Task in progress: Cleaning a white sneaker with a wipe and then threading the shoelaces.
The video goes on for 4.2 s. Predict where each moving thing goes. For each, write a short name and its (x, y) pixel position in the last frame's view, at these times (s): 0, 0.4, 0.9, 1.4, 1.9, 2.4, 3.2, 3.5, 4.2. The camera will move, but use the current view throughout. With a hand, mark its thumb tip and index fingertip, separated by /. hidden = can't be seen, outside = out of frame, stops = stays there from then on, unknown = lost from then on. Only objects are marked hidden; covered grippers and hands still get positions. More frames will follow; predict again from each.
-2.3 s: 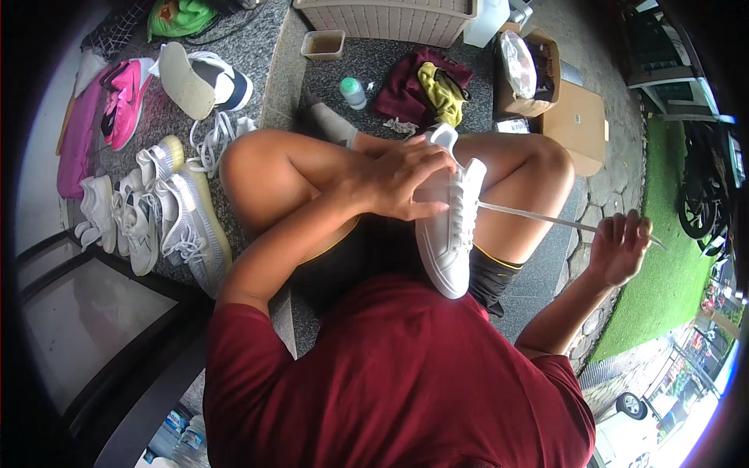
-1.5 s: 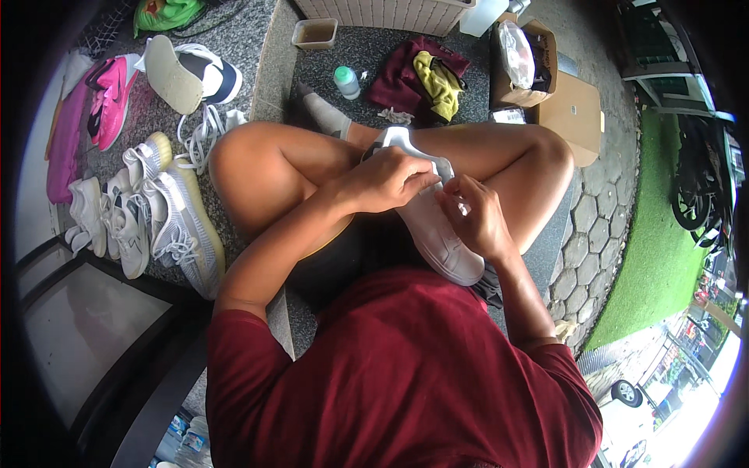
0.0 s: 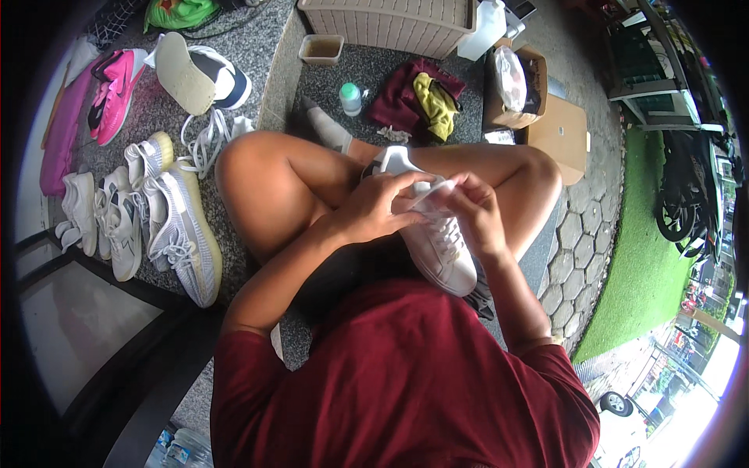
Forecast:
white leather sneaker: (433, 229) (429, 229) (432, 232) (429, 229) (428, 228) (421, 218) (444, 181) (444, 184) (442, 178)
white shoelace: (442, 211) (464, 216) (438, 234) (434, 224) (440, 207) (444, 207) (458, 179) (457, 189) (435, 172)
left hand: (427, 221)/(435, 181) (410, 228)/(406, 217) (409, 232)/(402, 221) (404, 233)/(398, 222) (403, 232)/(396, 222) (414, 213)/(435, 176) (424, 188)/(435, 153) (423, 186)/(435, 159) (416, 184)/(422, 145)
right hand: (447, 191)/(446, 187) (546, 179)/(552, 163) (422, 228)/(413, 221) (436, 193)/(429, 181) (513, 141)/(513, 133) (428, 240)/(435, 236) (436, 204)/(434, 211) (469, 206)/(462, 219) (427, 190)/(441, 185)

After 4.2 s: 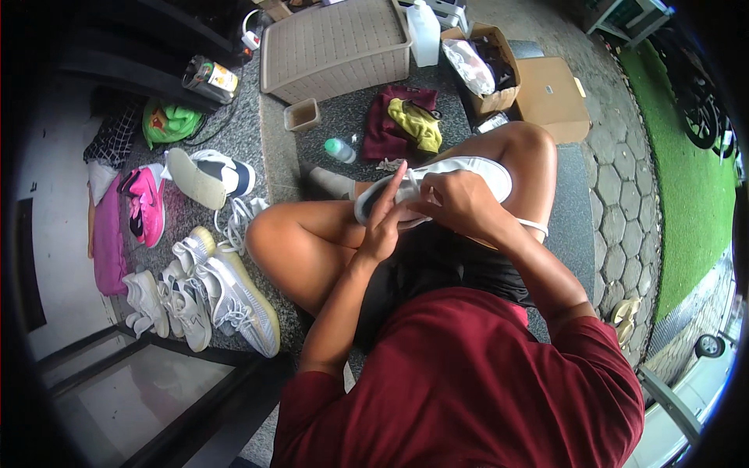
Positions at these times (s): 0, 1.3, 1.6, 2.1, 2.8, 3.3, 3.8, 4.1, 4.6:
white shoelace: (421, 185) (446, 194) (452, 207) (460, 207) (451, 194) (433, 177) stops
left hand: (410, 202)/(405, 165) (419, 195)/(426, 181) (422, 195)/(422, 181) (414, 194)/(416, 178) (417, 189)/(416, 175) (424, 198)/(423, 180) (425, 198)/(423, 177) (423, 194)/(422, 174) (422, 195)/(416, 174)
right hand: (419, 205)/(433, 194) (452, 218)/(461, 208) (450, 211)/(460, 200) (503, 211)/(505, 231) (470, 194)/(463, 182) (438, 201)/(439, 202) stops

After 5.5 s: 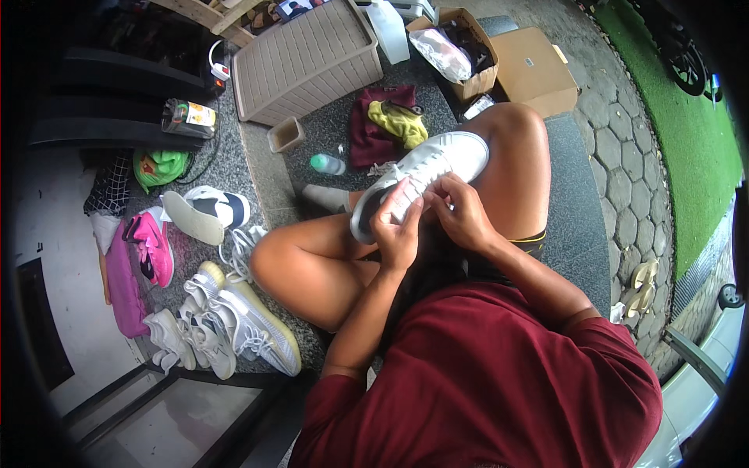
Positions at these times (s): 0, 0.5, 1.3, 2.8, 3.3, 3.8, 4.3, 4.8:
white leather sneaker: (421, 175) (423, 179) hidden (426, 189) (422, 195) (420, 194) (425, 204) (426, 202)
white shoelace: (425, 178) (428, 180) (437, 198) (412, 159) (422, 192) (442, 237) (431, 205) (434, 207)
right hand: (429, 196)/(432, 197) (432, 202)/(435, 198) (433, 190)/(438, 186) outside (408, 160)/(404, 163) (407, 156)/(402, 157) (417, 180)/(395, 168) (421, 190)/(384, 163)

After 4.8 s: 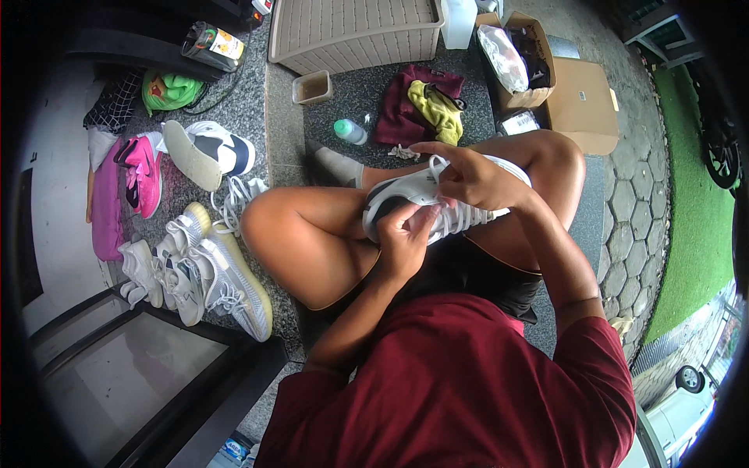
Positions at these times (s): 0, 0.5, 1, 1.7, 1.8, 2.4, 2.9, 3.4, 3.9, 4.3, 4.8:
white leather sneaker: (445, 204) (443, 200) (442, 197) (437, 204) (435, 204) (440, 193) (446, 194) (439, 189) (435, 229) (437, 225) (444, 226)
white shoelace: (451, 211) (451, 208) (442, 213) (442, 178) (443, 181) (379, 185) (416, 164) (436, 134) (470, 195) (450, 223) (450, 230)
left hand: (436, 208)/(434, 208) (434, 205)/(431, 201) (429, 200)/(428, 198) (407, 205)/(409, 201) (386, 211)/(388, 206) (250, 222)/(250, 215) (409, 168)/(407, 157) (416, 195)/(410, 154) (410, 217)/(432, 211) (394, 210)/(401, 193) (410, 210)/(407, 193)
right hand: (445, 191)/(413, 150) (442, 188)/(410, 142) (437, 189)/(408, 138) (447, 117)/(426, 97) (447, 126)/(427, 104) (415, 141)/(408, 130) (422, 162)/(409, 151) (505, 86)/(497, 93) (575, 133)/(567, 136) (452, 194)/(446, 189) (427, 194)/(428, 186)

